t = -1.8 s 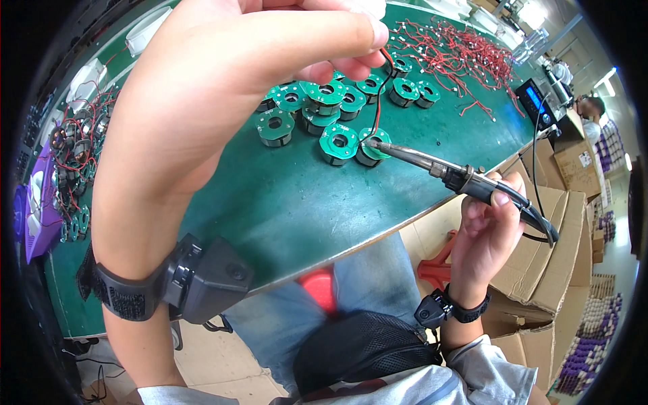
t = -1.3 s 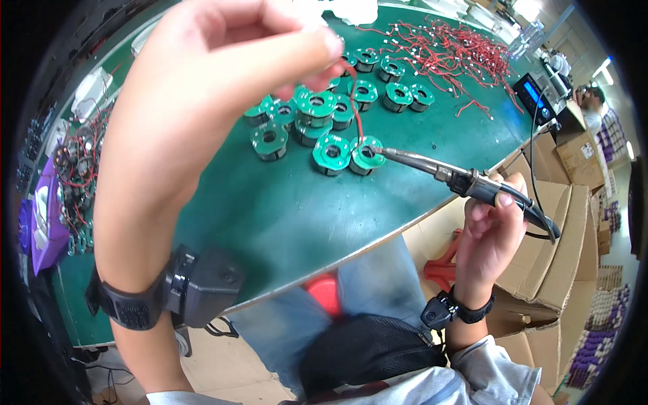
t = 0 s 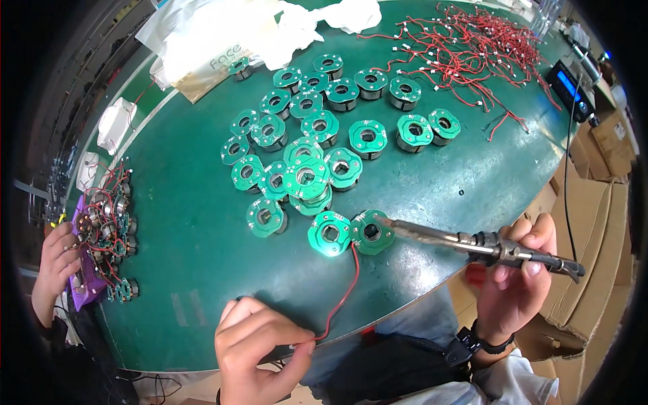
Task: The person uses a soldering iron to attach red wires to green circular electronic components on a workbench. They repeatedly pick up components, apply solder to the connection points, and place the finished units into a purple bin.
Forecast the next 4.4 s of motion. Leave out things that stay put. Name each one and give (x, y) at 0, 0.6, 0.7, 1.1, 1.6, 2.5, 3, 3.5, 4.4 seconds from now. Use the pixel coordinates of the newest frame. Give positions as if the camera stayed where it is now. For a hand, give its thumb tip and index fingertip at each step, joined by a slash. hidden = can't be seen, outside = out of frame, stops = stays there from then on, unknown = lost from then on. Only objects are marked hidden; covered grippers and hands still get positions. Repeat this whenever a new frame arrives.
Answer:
soldering iron: (488, 248) (471, 266) stops
right hand: (535, 258)/(528, 240) (516, 282)/(518, 258) (516, 283)/(517, 259) (513, 288)/(516, 260) (514, 287)/(515, 260) (514, 284)/(517, 259) (513, 289)/(515, 260) stops

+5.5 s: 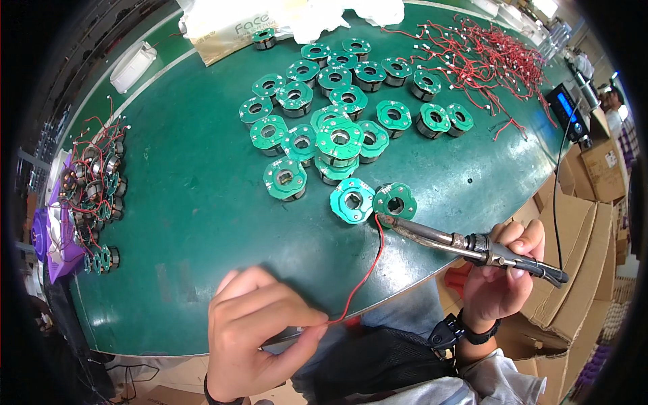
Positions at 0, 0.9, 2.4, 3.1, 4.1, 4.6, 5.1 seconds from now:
soldering iron: (479, 248) (479, 246) (489, 197) (524, 210) hidden hidden (510, 197)
red wire with white connector: hidden hidden (351, 251) (305, 225) (342, 251) (322, 266) (333, 261)
right hand: (521, 265)/(517, 247) (522, 263)/(519, 246) (523, 216)/(518, 213) (546, 227)/(543, 207) unknown

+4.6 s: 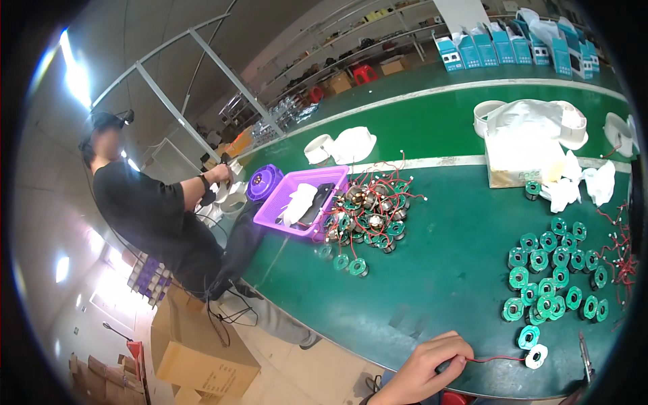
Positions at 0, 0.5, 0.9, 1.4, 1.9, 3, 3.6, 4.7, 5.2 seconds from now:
red wire with white connector: (496, 358) (499, 359) (499, 353) (502, 364) (505, 371) (506, 374) (507, 369) (500, 349) (500, 349)
left hand: (469, 359)/(473, 357) (467, 359)/(473, 355) (457, 355)/(466, 354) (456, 375)/(466, 373) (457, 384)/(466, 381) (457, 388)/(467, 382) (464, 383)/(465, 378) (403, 334)/(409, 314) (423, 392)/(419, 357)

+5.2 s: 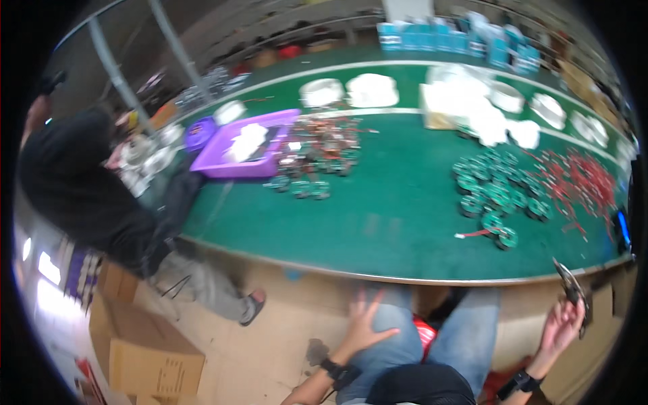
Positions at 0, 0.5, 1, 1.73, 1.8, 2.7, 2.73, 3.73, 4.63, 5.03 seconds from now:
soldering iron: (572, 287) (567, 272) (578, 288) (574, 280) (573, 278) (593, 279) (594, 280) (595, 296) (598, 301) (596, 294)
pile of red wires: (577, 182) (577, 182) (577, 182) (577, 182) (577, 182) (577, 182) (577, 182) (593, 181) (593, 183) (588, 182)
left hand: (394, 331)/(379, 295) (382, 304)/(378, 283) (339, 326)/(341, 318) (420, 240)/(421, 231) (421, 240)/(421, 232) (406, 263)/(409, 249) (411, 264)/(415, 250) (573, 198)/(567, 199) (587, 178)/(577, 158) (587, 152)/(577, 135)
right hand: (581, 300)/(576, 297) (576, 287)/(571, 278) (578, 301)/(577, 297) (575, 297)/(573, 289) (572, 296)/(571, 287) (593, 305)/(589, 295) (595, 307)/(591, 297) (593, 322)/(592, 315) (594, 329)/(592, 324) (593, 323)/(590, 319)

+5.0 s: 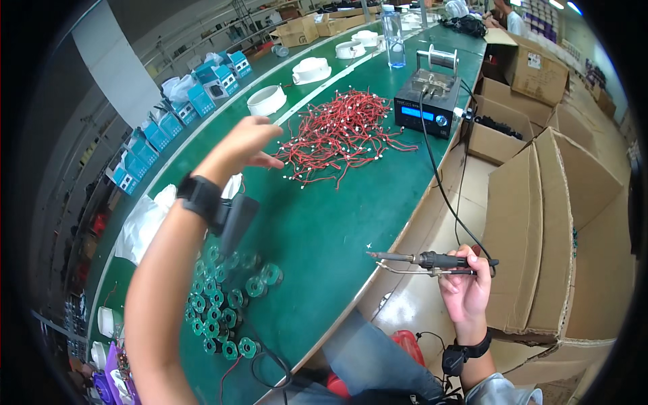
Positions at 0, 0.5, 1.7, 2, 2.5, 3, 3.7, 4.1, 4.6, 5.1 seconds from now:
soldering iron: (432, 261) (380, 247) (355, 245) stops
left hand: (283, 131)/(270, 121) (52, 326)/(58, 284) outside outside (311, 399)/(287, 381) (304, 402)/(285, 387) (287, 395)/(254, 387) (285, 391)/(256, 384) (283, 385)/(259, 379) (282, 384)/(260, 378)
right hand: (474, 256)/(465, 257) (421, 239)/(416, 239) (375, 255)/(416, 223) (373, 316)/(382, 284) (359, 368)/(346, 331) (365, 341)/(363, 288) (346, 371)/(328, 337) (346, 367)/(328, 334) (347, 365)/(332, 330) (349, 364)/(336, 329)

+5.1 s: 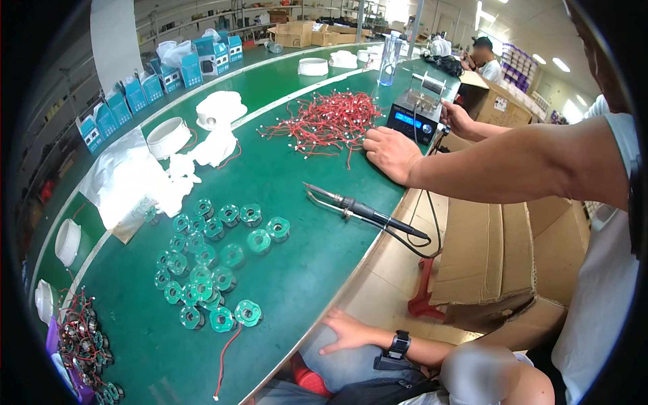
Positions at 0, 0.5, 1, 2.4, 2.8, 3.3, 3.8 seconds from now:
left hand: (246, 382)/(218, 376) (246, 383)/(219, 377) (246, 385)/(220, 379) (248, 397)/(226, 390) (248, 399)/(223, 394) (243, 401)/(223, 393) (247, 399)/(231, 396)

